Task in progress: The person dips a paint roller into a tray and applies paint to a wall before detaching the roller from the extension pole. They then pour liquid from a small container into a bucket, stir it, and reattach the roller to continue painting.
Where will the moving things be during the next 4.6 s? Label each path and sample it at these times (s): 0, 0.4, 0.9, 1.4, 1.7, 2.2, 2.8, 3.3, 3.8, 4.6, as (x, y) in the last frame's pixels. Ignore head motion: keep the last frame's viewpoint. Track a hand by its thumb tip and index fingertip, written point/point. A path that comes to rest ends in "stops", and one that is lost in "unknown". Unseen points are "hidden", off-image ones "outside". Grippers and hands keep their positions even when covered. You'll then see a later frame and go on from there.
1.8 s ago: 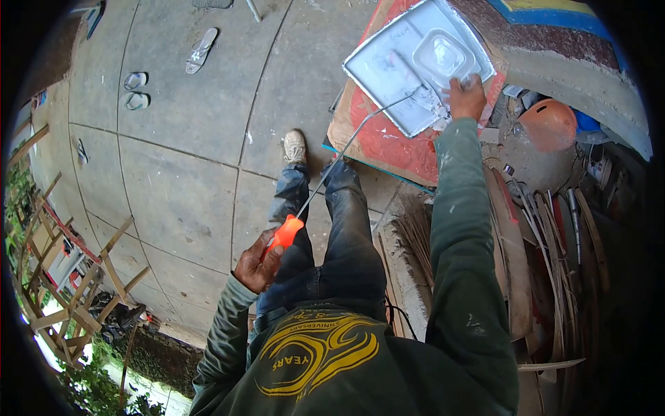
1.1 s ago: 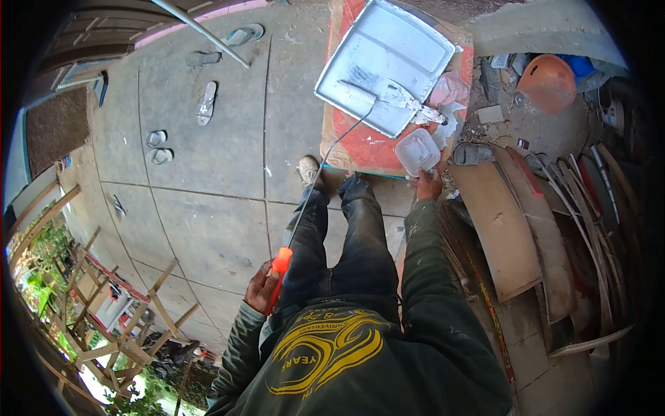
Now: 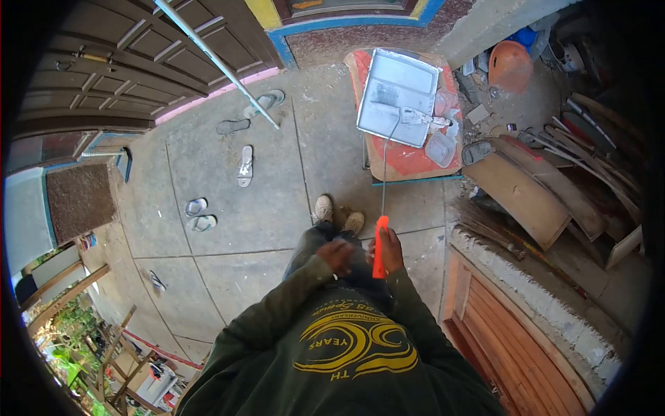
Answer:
paint roller with orange handle: (383, 192) (384, 176) (377, 169) (376, 178) (382, 164) (384, 160) (375, 209) (372, 203) (372, 197) (381, 159)
left hand: (346, 242)/(349, 241) (239, 238)/(239, 239) (218, 211)/(219, 213) (219, 214)/(220, 215) (226, 221)/(226, 221) (232, 221)/(232, 221) stops
right hand: (382, 228)/(375, 228) (381, 213)/(377, 219) (373, 204)/(365, 209) (374, 211)/(365, 219) (381, 198)/(372, 206) (384, 193)/(378, 199) (378, 247)/(373, 254) (371, 236)/(367, 243) (374, 229)/(367, 235) (382, 189)/(377, 195)

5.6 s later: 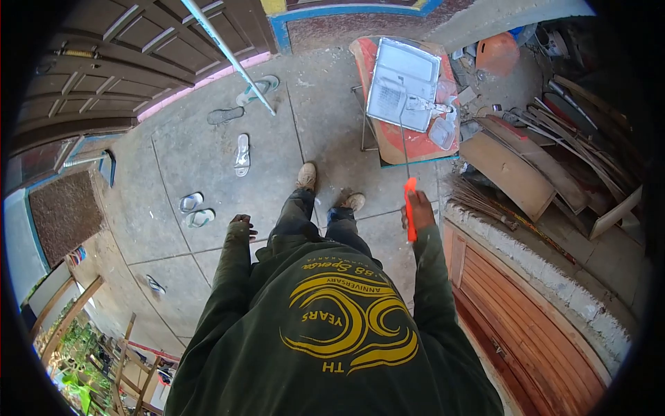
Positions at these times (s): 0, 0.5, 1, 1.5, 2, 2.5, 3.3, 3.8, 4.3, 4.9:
paint roller with orange handle: (406, 160) (406, 154) (409, 143) (407, 164) (403, 167) (400, 171) (396, 173) (396, 165) (398, 161) (398, 174)
long white extension pole: (226, 50) (226, 50) (226, 50) (226, 50) (226, 50) (226, 50) (226, 50) (226, 50) outside (131, 14)
left hand: (249, 216)/(249, 216) (248, 221)/(248, 222) (252, 219)/(251, 219) (251, 217)/(250, 216) (250, 210)/(250, 211) (246, 202)/(246, 203) (241, 196)/(241, 196) (203, 93)/(205, 96) outside (146, 35)/(177, 24)
right hand: (410, 192)/(407, 196) (411, 184)/(406, 190) (414, 171)/(409, 177) (414, 194)/(409, 201) (411, 196)/(405, 203) (406, 200)/(401, 204) (400, 206)/(394, 211) (399, 198)/(394, 204) (398, 193)/(392, 200) (399, 206)/(394, 211)

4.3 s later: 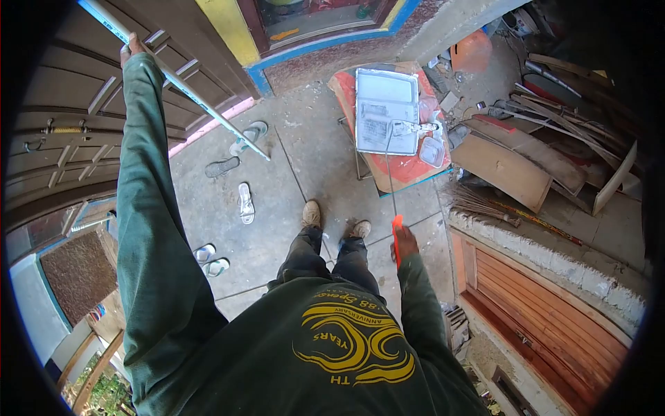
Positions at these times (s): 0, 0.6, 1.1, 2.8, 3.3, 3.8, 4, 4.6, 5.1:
paint roller with orange handle: (393, 196) (395, 207) (417, 208) hidden hidden hidden hidden hidden hidden
long white extension pole: (166, 73) (134, 149) (317, 170) (426, 296) (394, 352) (361, 396) (347, 413) outside outside
left hand: (136, 36)/(139, 41) (136, 150)/(161, 125) (305, 288)/(302, 282) (339, 313)/(338, 306) unknown
right hand: (398, 227)/(394, 233) (401, 237)/(398, 241) (421, 235)/(415, 237) (632, 227)/(624, 206) unknown

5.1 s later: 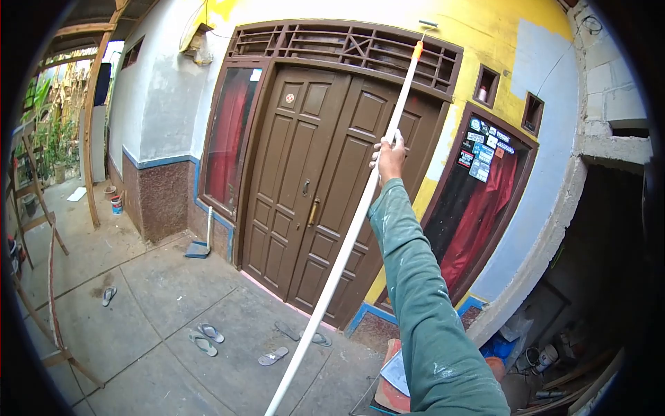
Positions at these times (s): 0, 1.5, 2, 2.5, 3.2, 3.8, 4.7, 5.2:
paint roller with orange handle: (421, 42) (403, 24) hidden hidden (427, 171) (394, 57) (372, 34) (388, 52)
long white extension pole: (348, 244) (338, 221) hidden hidden (347, 295) (347, 177) (339, 160) (349, 182)
left hand: (274, 415)/(266, 415) (265, 385)/(266, 389) unknown
right hand: (384, 143)/(395, 133) (326, 241)/(337, 225) unknown

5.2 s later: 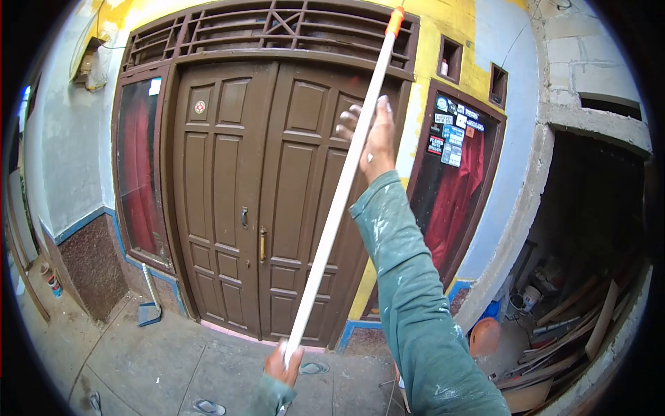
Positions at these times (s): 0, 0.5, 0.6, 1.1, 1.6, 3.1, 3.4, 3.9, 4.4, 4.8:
paint roller with orange handle: (398, 12) (434, 206) (423, 257) (436, 341) (456, 375) (423, 393) (426, 394) (428, 397) (436, 397) (439, 389)
long white extension pole: (330, 231) (313, 357) (305, 381) (365, 409) (363, 397) (368, 371) (370, 372) (381, 371) (384, 379) (385, 379)
left hand: (299, 351)/(292, 353) (254, 414)/(246, 409) (290, 403)/(281, 396) (360, 415)/outside (363, 400)/(359, 406) (369, 372)/(364, 379) (372, 374)/(367, 381) (382, 373)/(377, 382) (387, 379)/(383, 385) (389, 380)/(384, 384)
right hand: (387, 99)/(375, 99) (427, 214)/(421, 219) (411, 269)/(407, 272) (426, 351)/(424, 354) (452, 386)/(450, 391) (424, 405)/(427, 405) (426, 408)/(429, 406) (429, 408)/(432, 408) (440, 405)/(441, 406) (443, 397)/(442, 398)

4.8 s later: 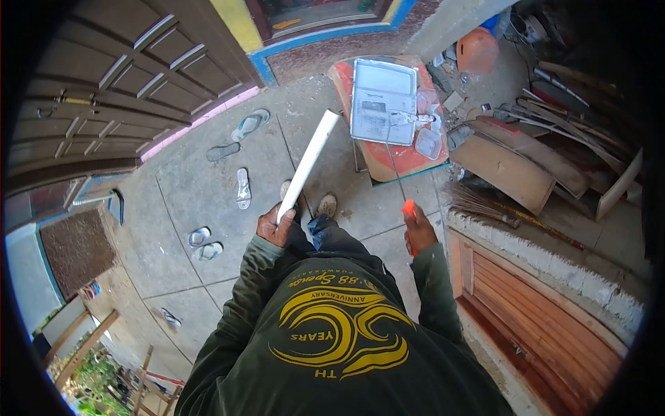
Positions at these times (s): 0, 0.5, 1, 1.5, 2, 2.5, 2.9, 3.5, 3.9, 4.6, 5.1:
paint roller with orange handle: (402, 187) (401, 186) (399, 191) (398, 189) (393, 155) (383, 85) (371, 94) (338, 112) (334, 105) (334, 101) (337, 99)
long white extension pole: (288, 205) (288, 205) (290, 201) (306, 184) (335, 132) (334, 85) (314, 104) (295, 126) (279, 116) (274, 107) (278, 109)
paint-covered brush: (412, 119) (412, 119) (412, 119) (412, 119) (412, 119) (412, 119) (409, 119) (392, 99) (415, 70) hidden hidden
left hand: (291, 212)/(292, 210) (292, 209)/(292, 217) (294, 206)/(293, 217) (311, 192)/(310, 190) (341, 139)/(336, 138) (363, 113)/(351, 92) (348, 106)/(321, 107) (300, 108)/(281, 119) (293, 104)/(276, 115) (294, 99)/(275, 110) (296, 99)/(279, 111)
right hand: (406, 212)/(408, 204) (406, 212)/(406, 204) (404, 213)/(406, 204) (401, 210)/(403, 201) (398, 183)/(398, 176) (376, 98)/(367, 98) (429, 119)/(438, 109) (406, 91)/(404, 84) (416, 72)/(419, 68) (399, 65)/(405, 64) (392, 64)/(400, 63)

